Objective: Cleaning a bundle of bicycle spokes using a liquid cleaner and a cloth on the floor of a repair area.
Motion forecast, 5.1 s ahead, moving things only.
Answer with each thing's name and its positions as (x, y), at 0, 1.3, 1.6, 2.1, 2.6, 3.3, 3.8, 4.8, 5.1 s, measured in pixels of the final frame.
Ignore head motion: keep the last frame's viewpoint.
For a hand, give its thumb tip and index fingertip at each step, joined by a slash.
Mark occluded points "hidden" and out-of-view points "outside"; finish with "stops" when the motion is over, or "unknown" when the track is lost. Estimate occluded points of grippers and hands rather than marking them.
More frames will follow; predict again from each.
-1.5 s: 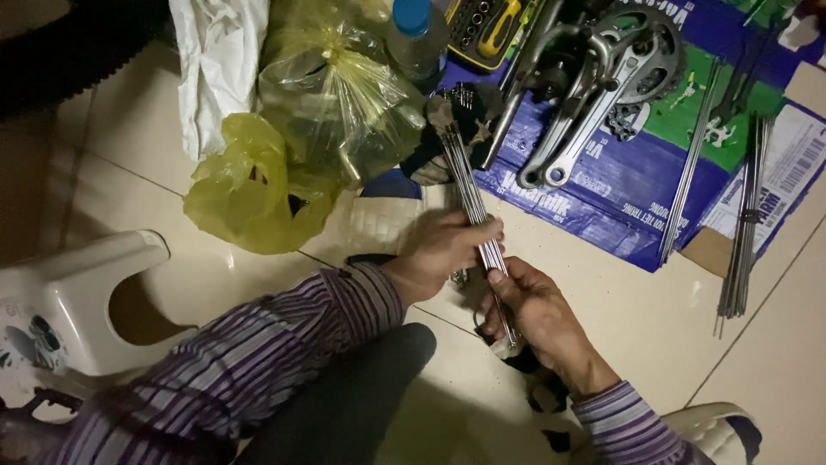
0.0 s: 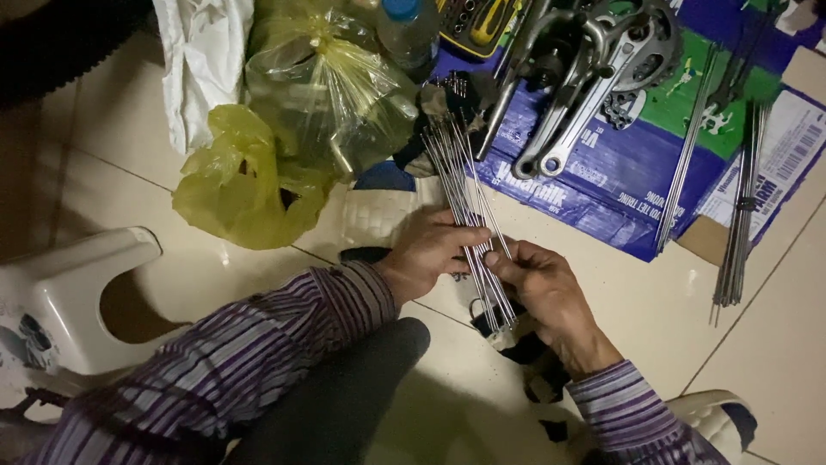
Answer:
left hand: (494, 226)/(485, 220) (494, 231)/(480, 227) (493, 232)/(482, 228) (483, 235)/(479, 220) (484, 249)/(483, 222) (482, 245)/(479, 223) (487, 243)/(482, 227) (492, 239)/(479, 229) (487, 230)/(475, 229)
right hand: (481, 255)/(487, 270) (492, 251)/(493, 261) (491, 249)/(492, 258) (481, 262)/(488, 258) (485, 263)/(494, 254) stops

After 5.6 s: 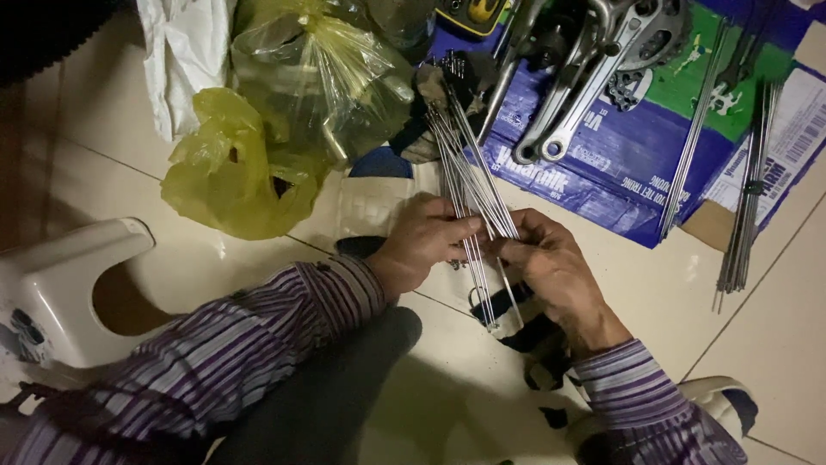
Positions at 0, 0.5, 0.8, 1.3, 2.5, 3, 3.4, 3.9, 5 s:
loose bundle of bicycle spokes: (476, 211) (478, 210) (483, 208) (477, 197) (486, 252) (510, 216) (526, 179) (510, 156) (500, 209)
left hand: (483, 217)/(473, 223) (490, 215)/(470, 215) (489, 213)/(479, 215) (475, 195)/(468, 193) (474, 186)/(482, 190) (479, 149)/(489, 158) (446, 140)/(493, 169) (438, 139)/(485, 160) (453, 142)/(484, 154)
right hand: (495, 246)/(492, 231) (476, 260)/(486, 235) (481, 247)/(484, 225) (479, 257)/(483, 206) (523, 246)/(490, 249) (472, 200)/(491, 170) (468, 138)/(478, 132) (448, 147)/(459, 144) (471, 218)/(467, 191)

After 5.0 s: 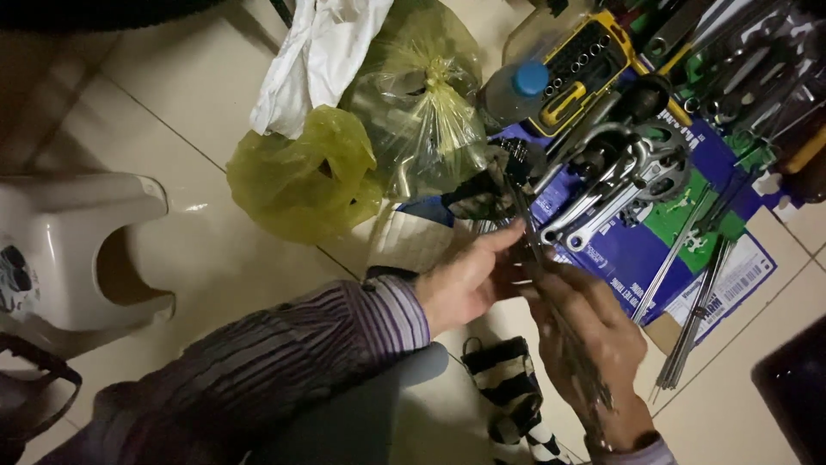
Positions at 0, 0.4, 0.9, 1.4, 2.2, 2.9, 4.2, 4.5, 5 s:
loose bundle of bicycle spokes: (552, 294) (623, 327) (579, 250) (578, 286) (539, 304) (516, 293) (512, 272) (513, 272) (564, 307)
left hand: (521, 223)/(542, 241) (565, 253)/(584, 264) (523, 197)/(522, 205) (525, 216)/(543, 221) (526, 236)/(541, 229) (519, 231)/(533, 242) (516, 228)/(524, 239) (518, 246)/(513, 252) (581, 287)/(574, 295)
right hand: (533, 296)/(540, 275) (602, 309)/(608, 295) (539, 227)/(531, 228) (534, 258)/(526, 236) (593, 319)/(528, 307) (523, 290)/(500, 275) (518, 292)/(501, 285) (507, 298)/(504, 286) (566, 342)/(548, 342)

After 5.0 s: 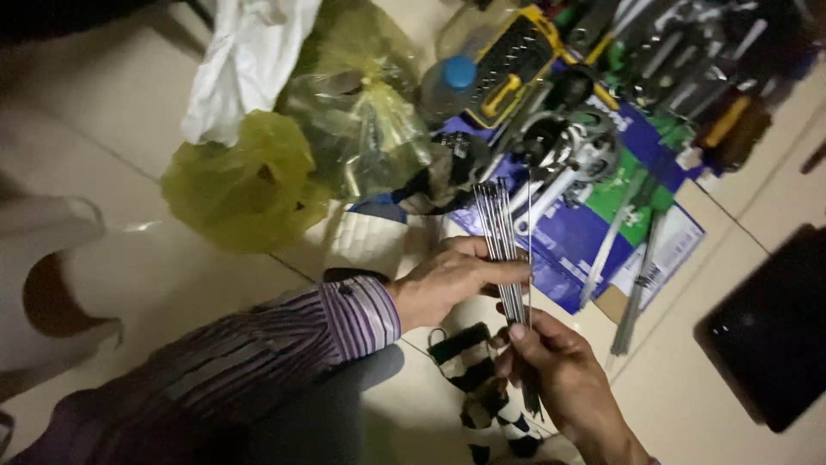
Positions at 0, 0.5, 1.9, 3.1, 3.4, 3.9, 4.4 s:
loose bundle of bicycle spokes: (511, 294) (559, 337) (527, 333) (480, 247) (493, 306) (485, 296) (495, 273)
left hand: (523, 274)/(519, 282) (583, 322)/(591, 326) (534, 272)/(542, 288) (441, 206)/(482, 239) (470, 225)/(491, 237) (482, 238)/(484, 250) (490, 238)/(479, 263)
right hand: (517, 327)/(500, 329) (562, 378)/(529, 360) (565, 379)/(527, 344) (444, 231)/(452, 223) (469, 299)/(468, 290) (521, 315)/(503, 291) (498, 311)/(492, 299)

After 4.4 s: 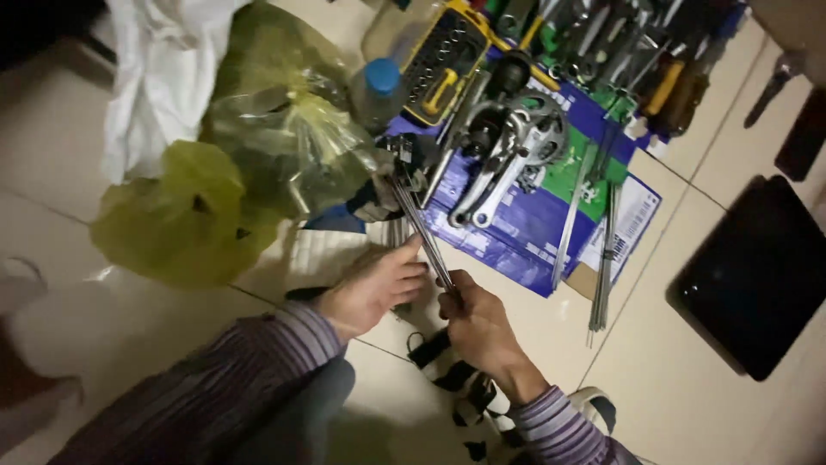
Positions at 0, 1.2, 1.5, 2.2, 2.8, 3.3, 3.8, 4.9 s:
loose bundle of bicycle spokes: (436, 262) (543, 266) (550, 259) (569, 195) (558, 199) stops
small bunch of a few spokes: (573, 217) (573, 217) (573, 217) (573, 217) (573, 217) (573, 217) (570, 212) (557, 246)
left hand: (419, 229)/(421, 255) (432, 266)/(440, 279) (430, 266)/(434, 279) (420, 277)/(428, 283) stops
right hand: (443, 298)/(436, 287) (532, 291)/(532, 282) (538, 286)/(539, 275) (554, 220)/(566, 205) (534, 228)/(555, 216) (565, 249)/(580, 238) (561, 253)/(570, 255) (554, 262)/(545, 273)

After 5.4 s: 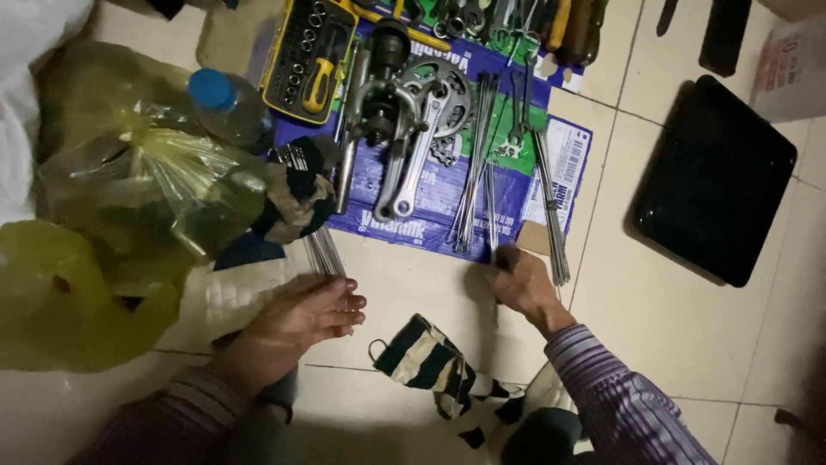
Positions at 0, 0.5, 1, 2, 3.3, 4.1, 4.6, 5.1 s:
tied bundle of bicycle spokes: (550, 204) (550, 204) (551, 206) (571, 243) (520, 348) (506, 322) stops
left hand: (334, 287)/(352, 286) (341, 287)/(353, 285) (331, 290)/(351, 285) (347, 287)/(361, 287) (468, 362)/(463, 380) (490, 335)/(499, 339) (496, 342)/(479, 329) (496, 342)/(485, 333)
right hand: (484, 270)/(490, 267) (490, 264)/(492, 258) (547, 242)/(568, 236) (573, 262)/(564, 273) (584, 343)/(641, 282) (509, 328)/(502, 313) (489, 325)/(489, 316) (489, 326)/(486, 320)

